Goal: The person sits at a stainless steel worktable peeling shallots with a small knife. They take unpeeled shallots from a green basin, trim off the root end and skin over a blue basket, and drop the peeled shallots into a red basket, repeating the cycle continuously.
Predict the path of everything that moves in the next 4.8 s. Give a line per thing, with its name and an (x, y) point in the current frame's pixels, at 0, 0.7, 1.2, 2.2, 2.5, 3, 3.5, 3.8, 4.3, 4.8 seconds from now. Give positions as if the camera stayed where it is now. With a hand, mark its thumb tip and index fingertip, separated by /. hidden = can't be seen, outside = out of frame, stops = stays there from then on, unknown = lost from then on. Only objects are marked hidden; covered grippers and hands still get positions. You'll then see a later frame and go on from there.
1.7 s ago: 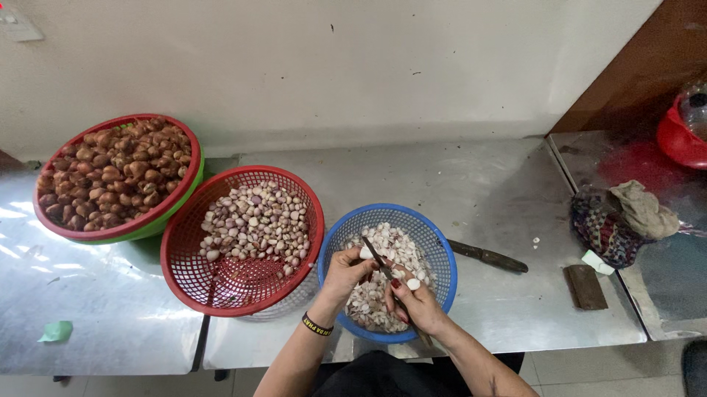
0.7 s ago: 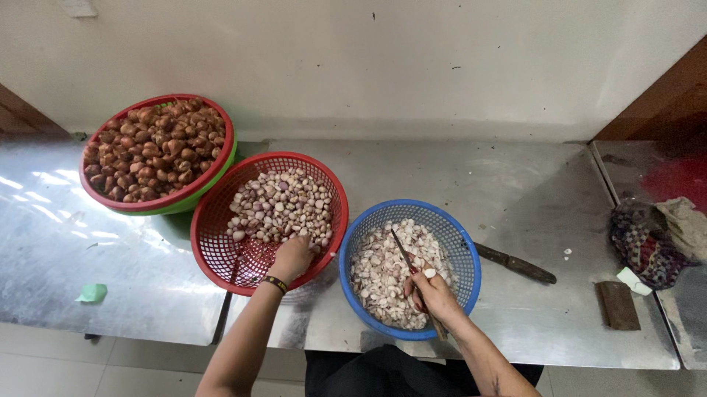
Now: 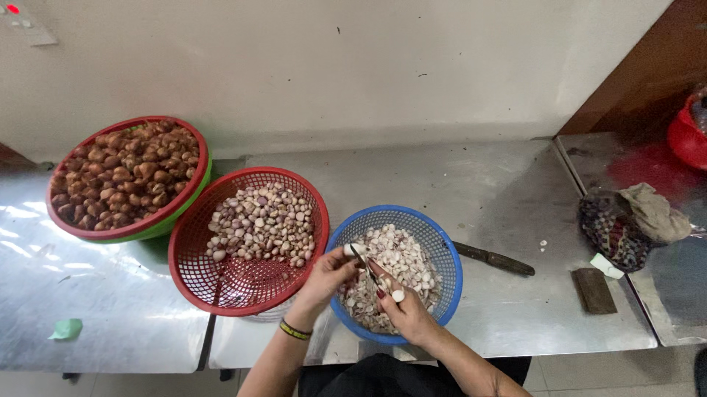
small thin-bladed knife: (374, 278) (381, 280) (386, 276) (389, 268) (391, 276) (392, 272) (400, 278) (398, 278) (393, 275) (400, 273)
peeled shallot: (351, 249) (360, 258) (364, 255) (376, 259) (367, 253) (375, 259) hidden hidden hidden hidden
peeled shallot: hidden hidden hidden hidden hidden hidden hidden hidden (310, 246) (328, 247)
left hand: (356, 264)/(361, 259) (368, 263)/(372, 265) (371, 260)/(375, 260) (385, 265)/(387, 268) (375, 256)/(379, 260) (384, 264)/(392, 265) (327, 256)/(328, 251) (290, 272)/(293, 263) (316, 253)/(323, 251) (297, 254)/(297, 242)
right hand: (381, 293)/(376, 262) (389, 297)/(383, 268) (393, 288)/(386, 263) (396, 279)/(388, 264) (397, 284)/(390, 300) (398, 276)/(389, 263) (403, 278)/(395, 300) (401, 279)/(396, 302) (397, 279)/(390, 298) (402, 274)/(395, 297)

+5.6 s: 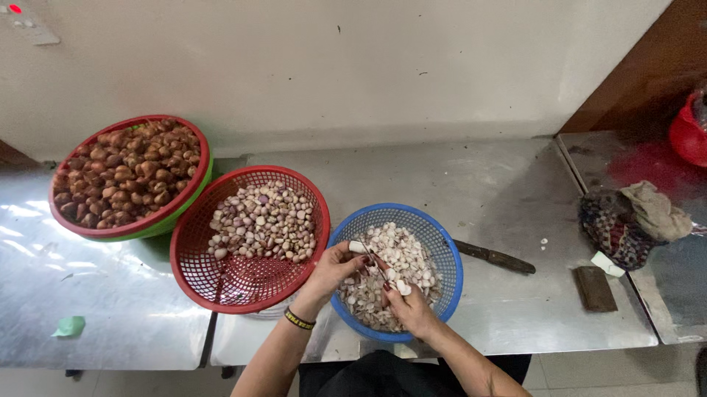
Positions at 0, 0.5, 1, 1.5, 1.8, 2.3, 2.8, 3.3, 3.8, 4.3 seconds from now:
small thin-bladed knife: (382, 275) (387, 279) (386, 274) (391, 276) (405, 272) (387, 281) stops
peeled shallot: (357, 246) (364, 253) (367, 254) (371, 258) (369, 258) (364, 261) (370, 268) (366, 261) (364, 258) (373, 269)
left hand: (363, 258)/(366, 255) (374, 268)/(377, 258) (372, 267)/(376, 263) (372, 267)/(380, 267) (374, 268)/(378, 266) (374, 275)/(378, 269) (378, 280)/(380, 280) (375, 273)/(375, 273) (373, 267)/(376, 267) (381, 278)/(385, 278)
right hand: (387, 286)/(385, 299) (394, 296)/(394, 302) (391, 286)/(389, 289) (400, 289)/(389, 275) (408, 276)/(397, 289) (398, 296)/(398, 315) (394, 294)/(386, 267) (400, 297)/(399, 311) (399, 292)/(396, 307) (398, 291)/(393, 306)

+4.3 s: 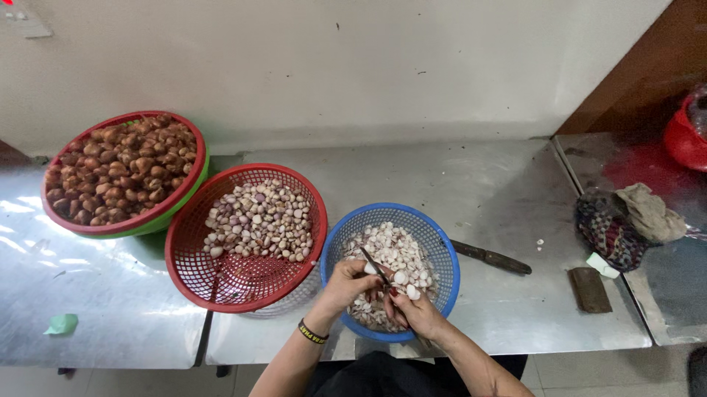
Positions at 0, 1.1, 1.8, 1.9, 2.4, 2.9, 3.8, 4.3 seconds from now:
peeled shallot: hidden hidden hidden hidden (292, 232) (364, 262) (366, 269) (368, 269)
left hand: (378, 277)/(382, 277) (375, 284)/(373, 281) (289, 227)/(287, 220) (286, 235)/(282, 225) (303, 239)/(302, 235) (374, 270)/(376, 271) (372, 282)/(376, 279) (375, 283)/(380, 277)
right hand: (395, 291)/(389, 305) (394, 277)/(387, 289) (397, 274)/(391, 297) (396, 277)/(389, 301) (392, 279)/(384, 304) (388, 285)/(380, 302) (386, 292)/(382, 287) (389, 293)/(384, 288)

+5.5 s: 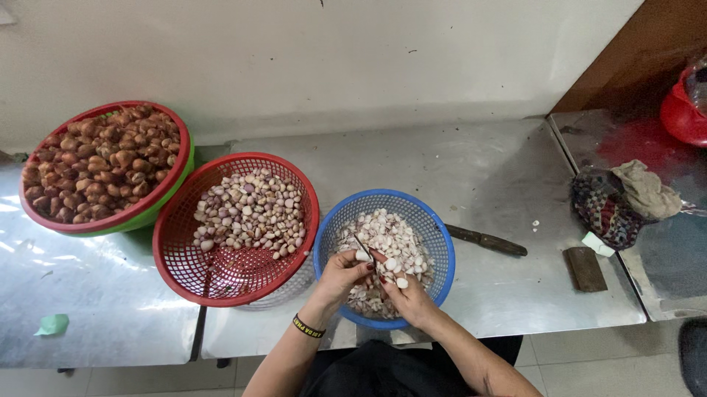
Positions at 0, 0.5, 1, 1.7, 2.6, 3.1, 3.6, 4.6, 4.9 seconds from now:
small thin-bladed knife: (377, 270) (380, 273) (386, 276) (388, 279) (392, 267) (394, 264) (379, 267) (376, 263) (376, 270)
peeled shallot: hidden hidden hidden hidden hidden hidden (352, 239) (363, 255) (355, 248)
left hand: (371, 265)/(374, 260) (374, 264)/(377, 259) (369, 260)/(371, 257) (371, 262)/(373, 260) (297, 233)/(293, 233) (286, 242)/(284, 237) (354, 250)/(360, 248) (367, 263)/(372, 262) (366, 259)/(370, 254)
right hand: (387, 282)/(380, 263) (390, 286)/(383, 260) (395, 285)/(390, 301) (394, 284)/(390, 305) (394, 265)/(388, 290) (399, 265)/(392, 289) (386, 276)/(379, 290) (382, 276)/(378, 271) (383, 288)/(381, 287)

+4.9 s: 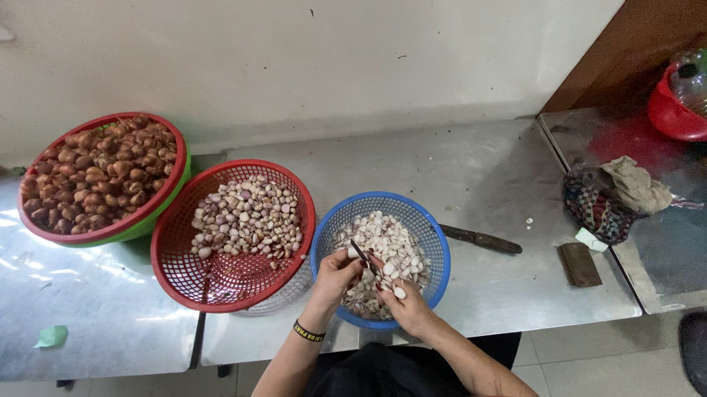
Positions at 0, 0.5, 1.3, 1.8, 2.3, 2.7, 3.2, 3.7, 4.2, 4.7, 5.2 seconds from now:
small thin-bladed knife: (373, 272) (373, 272) (379, 271) (376, 275) (373, 269) (378, 275) (380, 273) (380, 273) (387, 278) (393, 266) (388, 263)
peeled shallot: (352, 251) (350, 250) (362, 253) (357, 257) (357, 259) (355, 257) (354, 252) (363, 260) (366, 262) hidden hidden
left hand: (363, 261)/(367, 257) (361, 255)/(365, 254) (369, 258)/(373, 256) (367, 267)/(370, 264) (363, 266)/(367, 260) (366, 267)/(368, 264) (364, 260)/(368, 258) (374, 269)/(377, 266) (375, 270)/(379, 269) (292, 234)/(288, 236) (306, 244)/(308, 238)
right hand: (381, 290)/(380, 289) (381, 289)/(379, 292) (383, 277)/(377, 274) (385, 290)/(377, 286) (380, 282)/(374, 281) (386, 289)/(375, 279) (386, 282)/(378, 290) (385, 280)/(374, 261) (393, 286)/(382, 281) (397, 269)/(391, 271) (392, 269)/(385, 279)

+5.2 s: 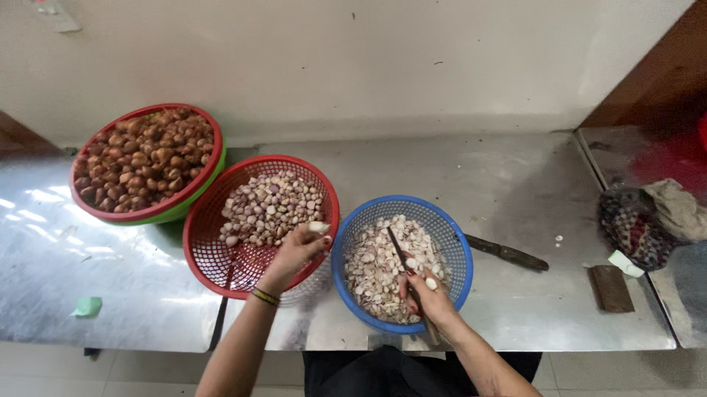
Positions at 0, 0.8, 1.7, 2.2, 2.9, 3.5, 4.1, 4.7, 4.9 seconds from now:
small thin-bladed knife: (407, 268) (394, 272) (391, 276) (392, 274) (403, 280) (408, 273) (410, 268) (385, 272) (392, 269)
peeled shallot: (318, 227) (383, 260) (373, 254) (379, 260) (381, 259) hidden hidden hidden hidden
peeled shallot: hidden hidden hidden hidden hidden hidden hidden (358, 239) (372, 247)
left hand: (327, 241)/(330, 235) (386, 275)/(390, 271) (381, 261)/(384, 264) (386, 263)/(388, 267) (393, 265)/(396, 268) (401, 272)/(401, 275) (293, 227)/(295, 221) (361, 248)/(367, 243) (380, 258)/(385, 252)
right hand: (411, 274)/(403, 283) (402, 293)/(399, 278) (399, 294)/(396, 301) (401, 287)/(394, 290) (409, 287)/(403, 301) (413, 279)/(406, 293) (413, 271)/(405, 291) (391, 285)/(385, 288) (396, 285)/(392, 283)

